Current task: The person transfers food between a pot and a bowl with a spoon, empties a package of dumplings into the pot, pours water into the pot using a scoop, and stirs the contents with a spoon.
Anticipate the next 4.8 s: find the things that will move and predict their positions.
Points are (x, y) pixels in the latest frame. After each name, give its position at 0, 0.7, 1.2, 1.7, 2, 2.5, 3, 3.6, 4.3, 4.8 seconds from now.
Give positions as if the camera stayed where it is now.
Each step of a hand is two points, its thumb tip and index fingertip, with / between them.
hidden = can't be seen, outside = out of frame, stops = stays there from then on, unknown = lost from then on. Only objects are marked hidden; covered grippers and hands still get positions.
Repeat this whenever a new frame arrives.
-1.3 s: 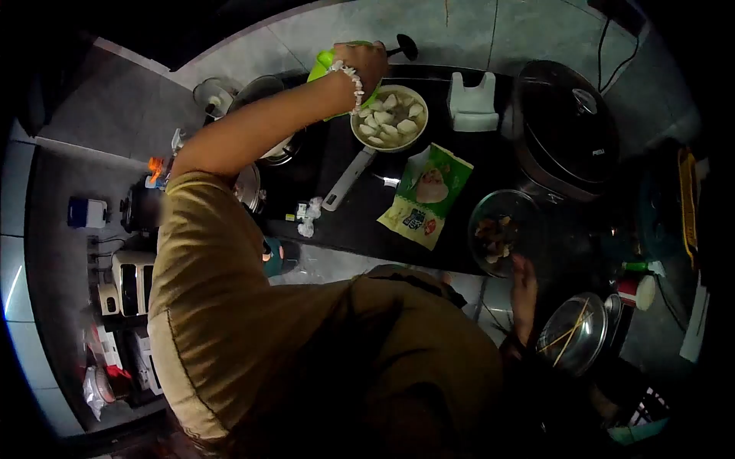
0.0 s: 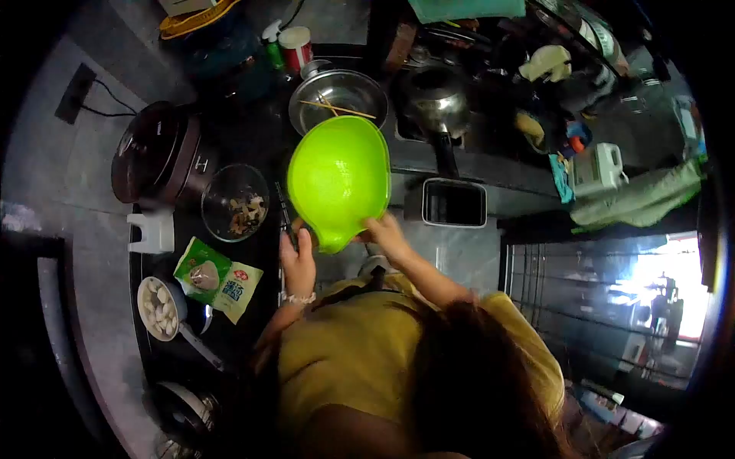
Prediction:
green plastic water scoop: (339, 180) (511, 163) (312, 113) (253, 132) (257, 133) (257, 133) (257, 133) (257, 133) (257, 133) hidden
black long-handled spoon: (281, 202) (309, 190) (288, 238) (305, 366) (303, 393) (275, 416) (212, 364) (171, 337) (179, 369) hidden
left hand: (300, 229)/(298, 223) (323, 219)/(343, 224) (316, 260)/(337, 258) (338, 363)/(350, 349) (335, 385)/(341, 368) (315, 411)/(304, 399) outside outside outside outside
right hand: (364, 215)/(360, 208) (520, 190)/(515, 192) (354, 105)/(349, 120) (265, 129)/(270, 134) (291, 200)/(284, 193) (310, 411)/(308, 410) (245, 367)/(244, 364) (205, 346)/(205, 343) (203, 375)/(211, 383) (195, 374)/(203, 374)

